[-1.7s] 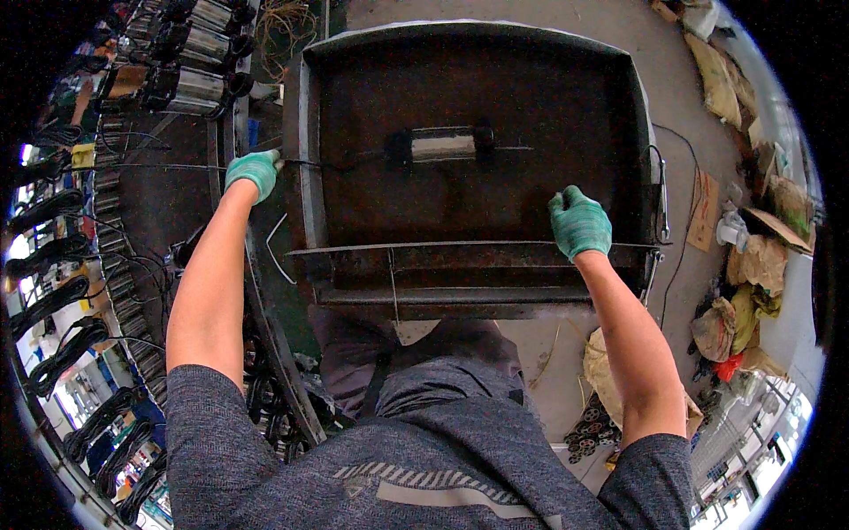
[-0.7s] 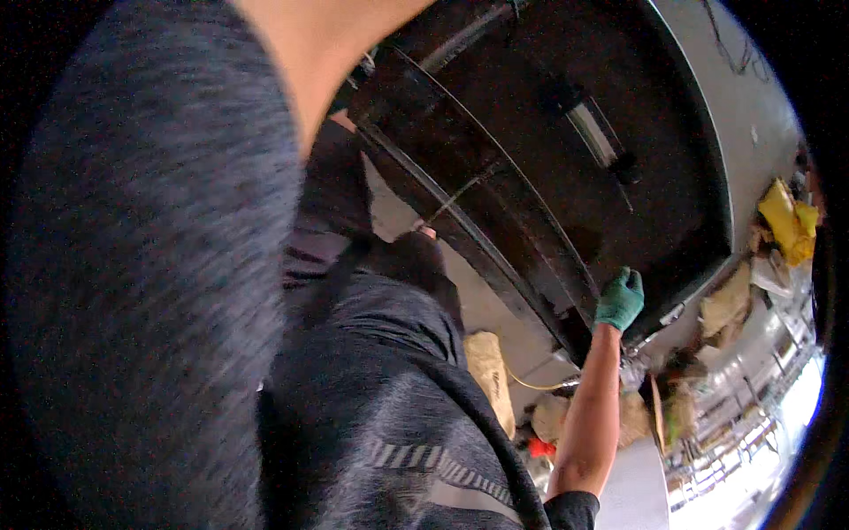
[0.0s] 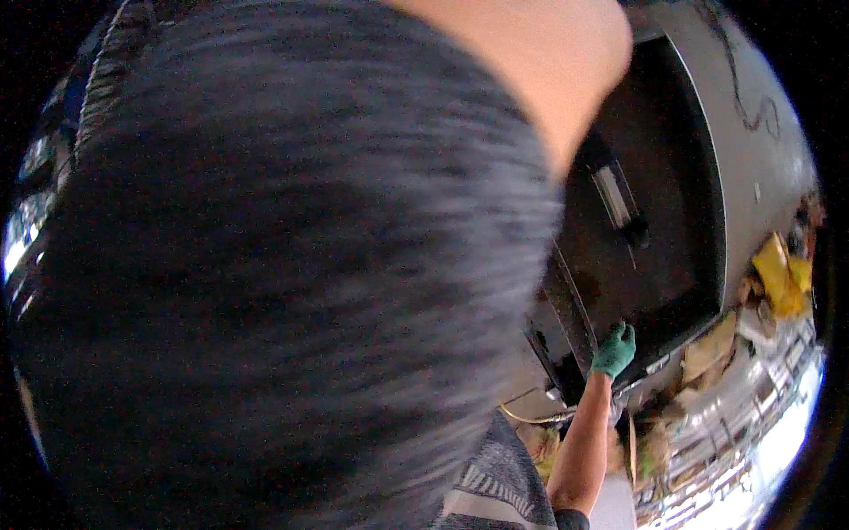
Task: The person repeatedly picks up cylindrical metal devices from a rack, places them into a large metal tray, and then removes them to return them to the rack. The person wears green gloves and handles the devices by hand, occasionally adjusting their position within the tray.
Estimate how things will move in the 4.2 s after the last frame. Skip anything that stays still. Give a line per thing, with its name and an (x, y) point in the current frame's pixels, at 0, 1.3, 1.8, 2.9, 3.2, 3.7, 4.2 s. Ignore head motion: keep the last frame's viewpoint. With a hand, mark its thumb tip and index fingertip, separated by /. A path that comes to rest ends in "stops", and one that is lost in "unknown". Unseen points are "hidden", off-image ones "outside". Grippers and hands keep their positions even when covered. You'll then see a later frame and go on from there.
steel cylindrical pump motor with black cord: (614, 196) (614, 196) (614, 196) (614, 196) (614, 196) (632, 187) (624, 191)
left hand: (549, 4)/(550, 0) outside outside outside (561, 2)/outside (641, 183)/(637, 178) (623, 181)/(622, 171)
right hand: (620, 318)/(614, 319) (620, 288)/(614, 294) (621, 288)/(615, 291) (621, 285)/(613, 290) stops

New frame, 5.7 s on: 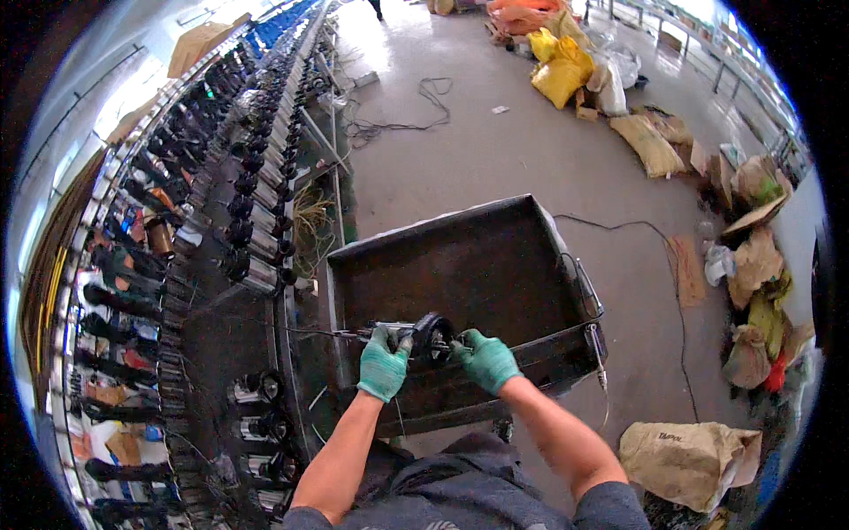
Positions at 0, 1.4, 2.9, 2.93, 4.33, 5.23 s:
steel cylindrical pump motor with black cord: (409, 339) (440, 402) (424, 407) stops
metal air nozzle: hidden (368, 413) (367, 415) (368, 415) (372, 413) (342, 398)
left hand: (411, 339)/(398, 342) (365, 405)/(358, 395) (357, 402)/(361, 403) (355, 405)/(358, 401) (360, 412)/(364, 408) (326, 389)/(325, 384)
right hand: (464, 338)/(470, 338) (489, 372)/(494, 364) (451, 394)/(452, 386) stops

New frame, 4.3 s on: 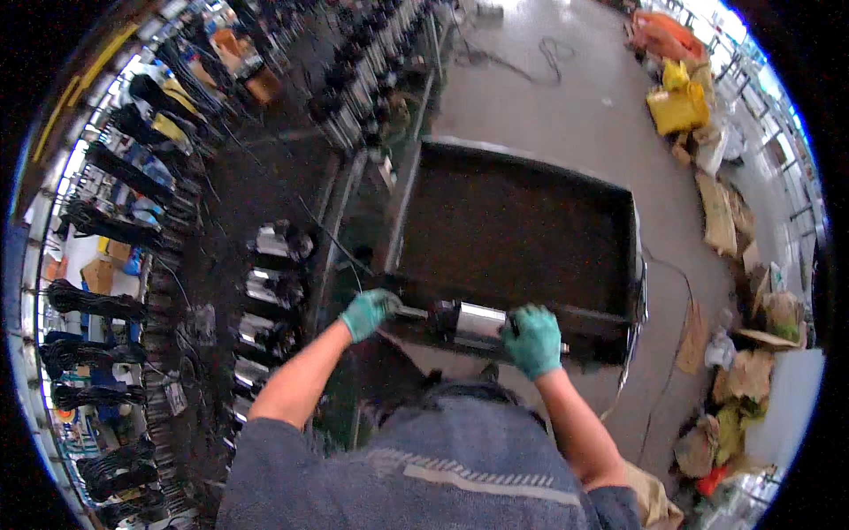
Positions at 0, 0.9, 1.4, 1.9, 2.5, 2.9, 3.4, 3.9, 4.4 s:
steel cylindrical pump motor with black cord: (480, 326) (477, 326) (481, 323) (478, 325) (478, 324) (483, 326) (480, 319) (456, 303) (463, 305)
metal air nozzle: (409, 311) (381, 284) (393, 282) (383, 276) stops
left hand: (395, 306)/(399, 303) (367, 268)/(366, 263) (392, 287)/(386, 272) (434, 323)/(438, 289) (435, 323)/(436, 298) (436, 323)/(438, 298) (436, 317)/(438, 295) (406, 290)/(415, 275) (431, 304)/(430, 291)
right hand: (511, 328)/(514, 321) (508, 324)/(510, 319) (510, 318)/(514, 311) (540, 349)/(541, 347) (539, 345)/(543, 335) (550, 342)/(544, 352) (553, 351)/(551, 343) (531, 320)/(527, 317) (522, 331)/(524, 317)

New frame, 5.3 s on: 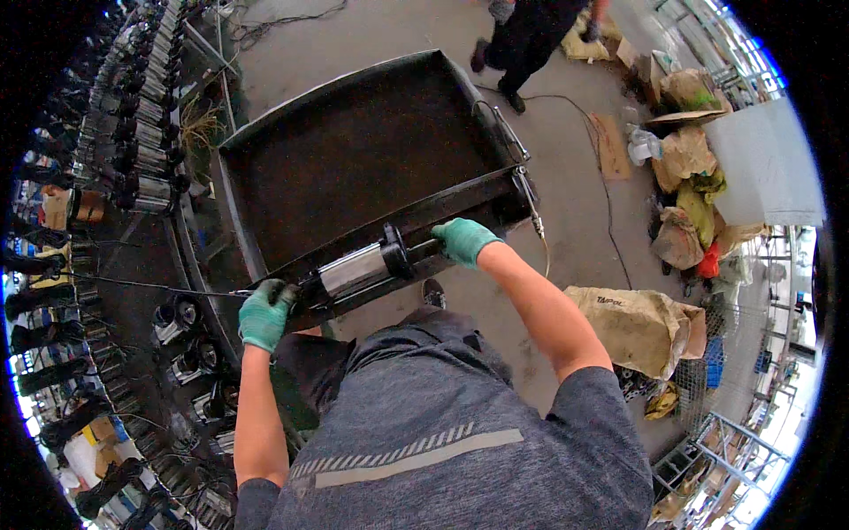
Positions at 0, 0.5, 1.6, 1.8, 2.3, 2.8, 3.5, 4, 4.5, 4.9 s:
steel cylindrical pump motor with black cord: (353, 270) (386, 258) (426, 228) (425, 227) (427, 227) (382, 259) (414, 241) (408, 244) (199, 271) (138, 285)
left hand: (288, 290)/(276, 282) (193, 305)/(208, 301) (306, 266)/(296, 267) (310, 266)/(296, 265) (312, 263)/(303, 262) (211, 301)/(218, 308) (256, 260)/(269, 276) (239, 281)/(257, 291) (130, 311)/(141, 317) (93, 317)/(98, 317)
right hand: (445, 247)/(437, 238) (510, 211)/(515, 214) (462, 204)/(466, 197) (461, 202)/(465, 194) (459, 205)/(467, 194) (440, 215)/(448, 201) (454, 224)/(461, 215) (470, 228)/(465, 216) (304, 197)/(300, 197) (164, 252)/(166, 245)

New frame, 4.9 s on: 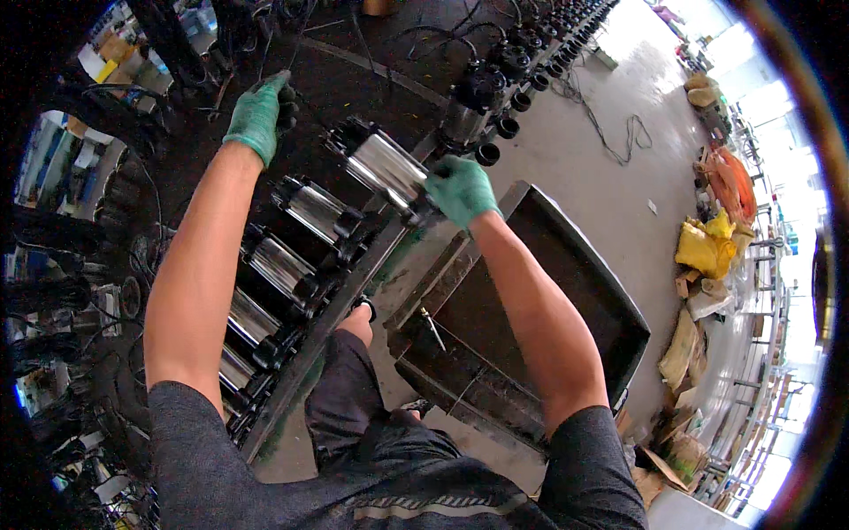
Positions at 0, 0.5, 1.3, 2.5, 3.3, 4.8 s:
steel cylindrical pump motor with black cord: (385, 168) (359, 168) hidden hidden hidden hidden
left hand: (286, 74)/(288, 84) (350, 169)/(350, 159) (461, 406)/(454, 399) (517, 485)/(509, 478) (564, 489)/(563, 486) (593, 477)/(589, 480)
right hand: (427, 181)/(430, 175) (442, 196)/(444, 182) (470, 486)/(463, 486) outside outside (680, 393)/(678, 392)

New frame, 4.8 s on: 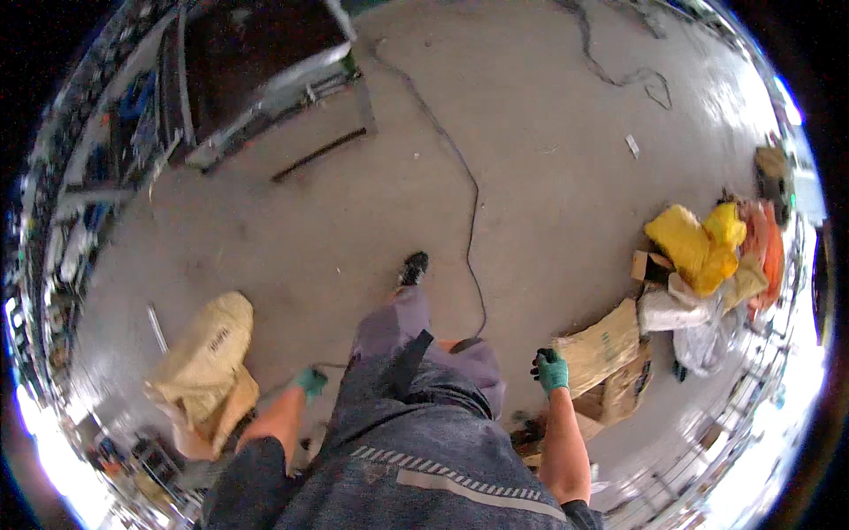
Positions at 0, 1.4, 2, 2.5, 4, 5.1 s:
long dark blue cable: (474, 238) (487, 325) (499, 405) (374, 456) (80, 348) (99, 290)
left hand: (324, 372)/(321, 375) (459, 458)/(458, 457) (453, 407)/(442, 389) outside/(304, 529) (103, 408)/(103, 406) (92, 461)/(92, 462)
right hand: (538, 352)/(535, 348) (489, 327)/(489, 326) (515, 406)/(506, 402) (480, 450)/(456, 441) (51, 325)/(47, 317) (49, 241)/(49, 236)

